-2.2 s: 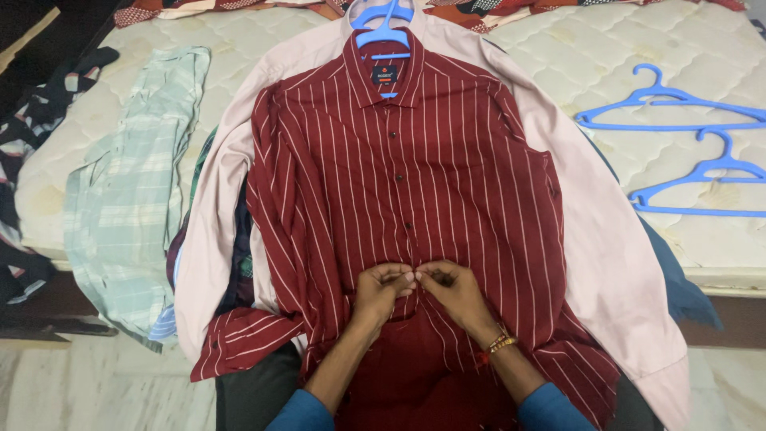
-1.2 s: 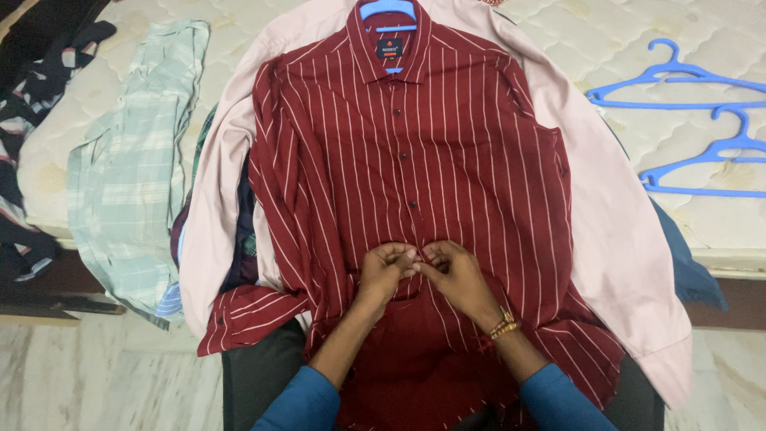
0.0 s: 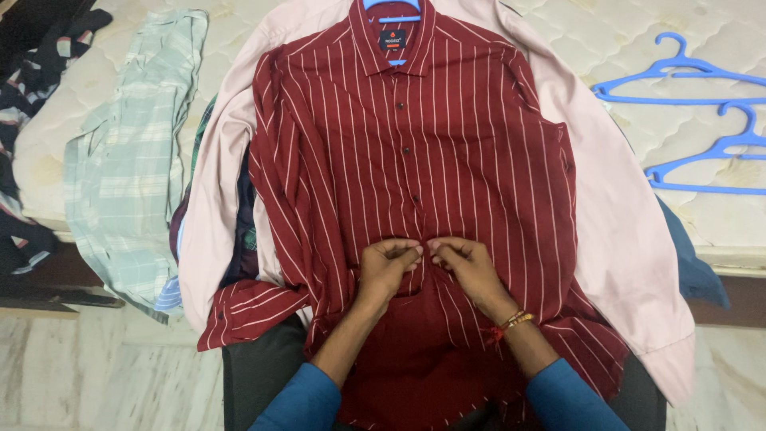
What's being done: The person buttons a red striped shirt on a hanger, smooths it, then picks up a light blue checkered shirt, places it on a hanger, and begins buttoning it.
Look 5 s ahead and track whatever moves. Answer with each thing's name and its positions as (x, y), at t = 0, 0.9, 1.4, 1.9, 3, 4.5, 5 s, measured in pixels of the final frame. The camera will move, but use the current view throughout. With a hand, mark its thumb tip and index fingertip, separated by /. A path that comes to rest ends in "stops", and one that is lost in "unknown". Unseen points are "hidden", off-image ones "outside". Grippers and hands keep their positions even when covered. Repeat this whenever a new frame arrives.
red striped shirt on a blue hanger: (413, 201) (410, 200) (409, 201) (414, 196) (395, 136) (395, 143) (399, 148)
left hand: (417, 249)/(419, 243) (417, 246)/(417, 241) (295, 214)/(281, 199) (258, 176)/(254, 177) (245, 58)/(226, 47) (354, 172)/(349, 154) (382, 199)/(373, 182)
right hand: (438, 246)/(428, 243) (435, 248)/(426, 250) (540, 191)/(554, 181) (592, 162)/(589, 167) (577, 34)/(574, 26) (438, 195)/(453, 156) (414, 204)/(427, 183)

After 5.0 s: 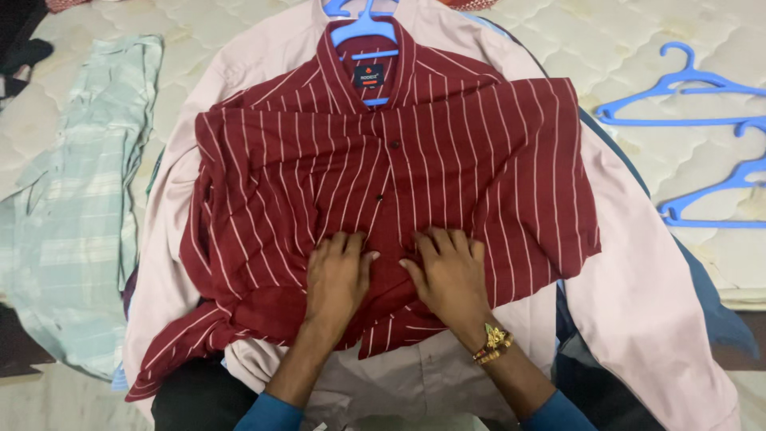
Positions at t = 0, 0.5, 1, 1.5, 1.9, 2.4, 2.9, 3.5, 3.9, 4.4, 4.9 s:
left hand: (370, 253)/(359, 234) (399, 262)/(403, 253) (392, 221)/(388, 212) (396, 204)/(393, 207) (399, 200)/(400, 200) (397, 199)/(399, 200) (399, 199)/(400, 202) (399, 202)/(400, 203) (396, 207)/(399, 208) (395, 201)/(396, 212) (398, 206)/(391, 214)
right hand: (404, 260)/(417, 236) (422, 298)/(435, 288) (406, 229)/(414, 211) (423, 202)/(416, 206) (417, 200)/(410, 202) (410, 202)/(405, 199) (415, 199)/(408, 195) (411, 201)/(407, 195) (407, 207)/(407, 201) (399, 215)/(401, 211) (405, 214)/(405, 209)

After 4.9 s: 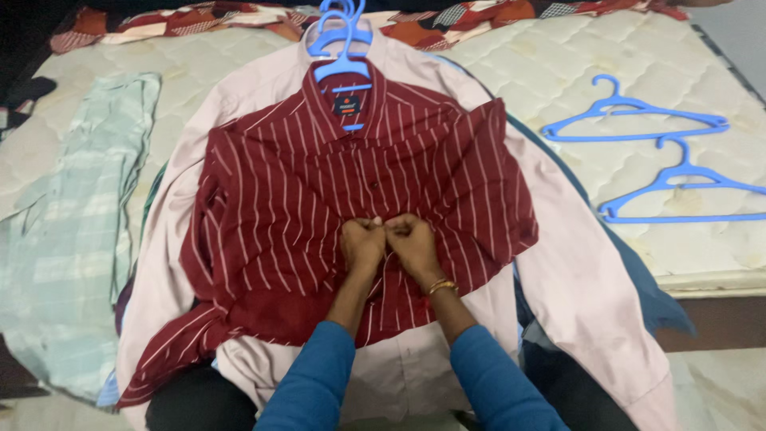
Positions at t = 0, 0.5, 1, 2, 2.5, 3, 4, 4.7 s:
left hand: (380, 221)/(374, 229) (386, 216)/(379, 231) (385, 218)/(377, 227) (377, 219)/(377, 236) (379, 221)/(377, 234) (378, 222)/(378, 235) (362, 300)/(362, 289) (390, 274)/(385, 271)
right hand: (387, 229)/(386, 224) (384, 228)/(385, 228) (385, 229)/(384, 225) (390, 234)/(386, 229) (390, 233)/(386, 229) (391, 232)/(387, 226) (392, 296)/(401, 279) (399, 278)/(406, 270)

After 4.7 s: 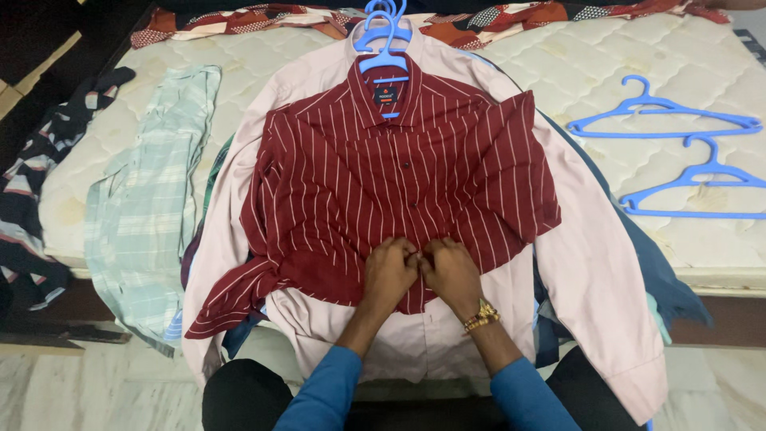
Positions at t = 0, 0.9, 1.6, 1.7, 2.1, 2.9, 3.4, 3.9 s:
left hand: (415, 255)/(410, 252) (412, 244)/(413, 244) (414, 245)/(416, 243) (413, 244)/(415, 243) (412, 244)/(414, 244) (417, 244)/(415, 254) (416, 242)/(413, 247) (366, 261)/(356, 240)
right hand: (424, 259)/(430, 252) (420, 253)/(423, 256) (426, 245)/(421, 244) (425, 244)/(419, 244) (425, 246)/(418, 243) (420, 251)/(421, 251) (429, 249)/(423, 247) (450, 269)/(445, 262)

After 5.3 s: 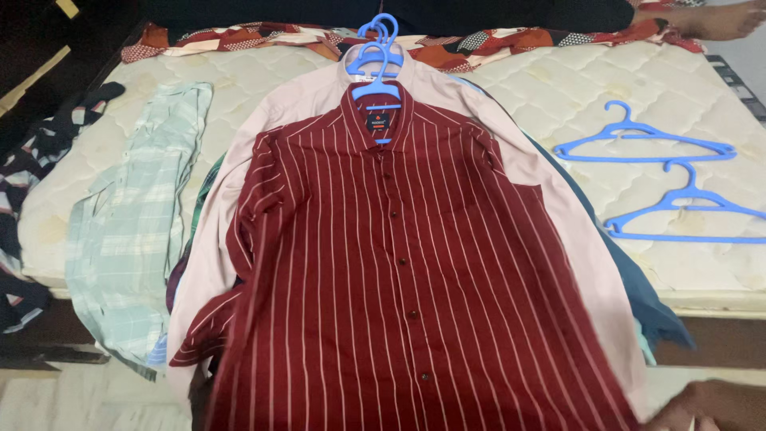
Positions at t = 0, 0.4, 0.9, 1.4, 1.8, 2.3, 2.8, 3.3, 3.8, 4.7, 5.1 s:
red striped shirt on a blue hanger: (399, 263) (395, 253) (396, 258) (402, 258) (410, 262) (452, 302) (423, 280) (394, 241) (390, 207) (386, 214) (389, 207)
left hand: (251, 379)/(253, 349) (261, 217)/(239, 193) (290, 165)/(261, 140) (295, 165)/(294, 131) (291, 157)/(281, 153) (220, 206)/(206, 226) (246, 156)/(263, 170) (260, 140)/(251, 112) (271, 77)/(255, 66) (351, 116)/(335, 75) (351, 113)/(338, 75)
right hand: (655, 405)/(640, 392) (505, 255)/(506, 227) (453, 157)/(465, 106) (453, 155)/(462, 127) (512, 145)/(528, 130) (611, 183)/(588, 175) (550, 147)/(527, 132) (500, 102)/(503, 92) (477, 59)/(488, 71) (407, 120)/(400, 76) (412, 113)/(406, 70)

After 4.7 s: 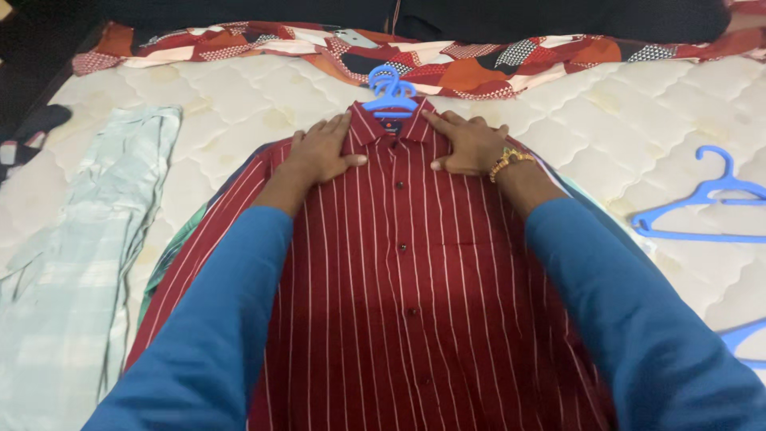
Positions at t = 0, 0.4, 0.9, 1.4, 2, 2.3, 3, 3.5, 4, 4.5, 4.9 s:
red striped shirt on a blue hanger: (407, 281) (410, 276) (406, 273) (408, 271) (412, 289) (418, 308) (442, 356) stops
left hand: (365, 162)/(346, 110) (365, 159)/(350, 112) (366, 164)/(344, 114) (361, 166)/(341, 116) (244, 202)/(198, 207) (261, 285)/(200, 242) (316, 408)/(312, 300) (322, 343)/(307, 293) (349, 332)/(330, 280) (306, 330)/(292, 280) (274, 337)/(271, 285)
right hand: (435, 169)/(427, 114) (442, 162)/(434, 108) (426, 166)/(430, 113) (415, 169)/(428, 113) (526, 221)/(571, 192) (561, 274)/(594, 239) (562, 421)/(537, 304) (598, 370)/(638, 310) (566, 346)/(577, 274) (515, 325)/(540, 272) (381, 277)/(404, 219)

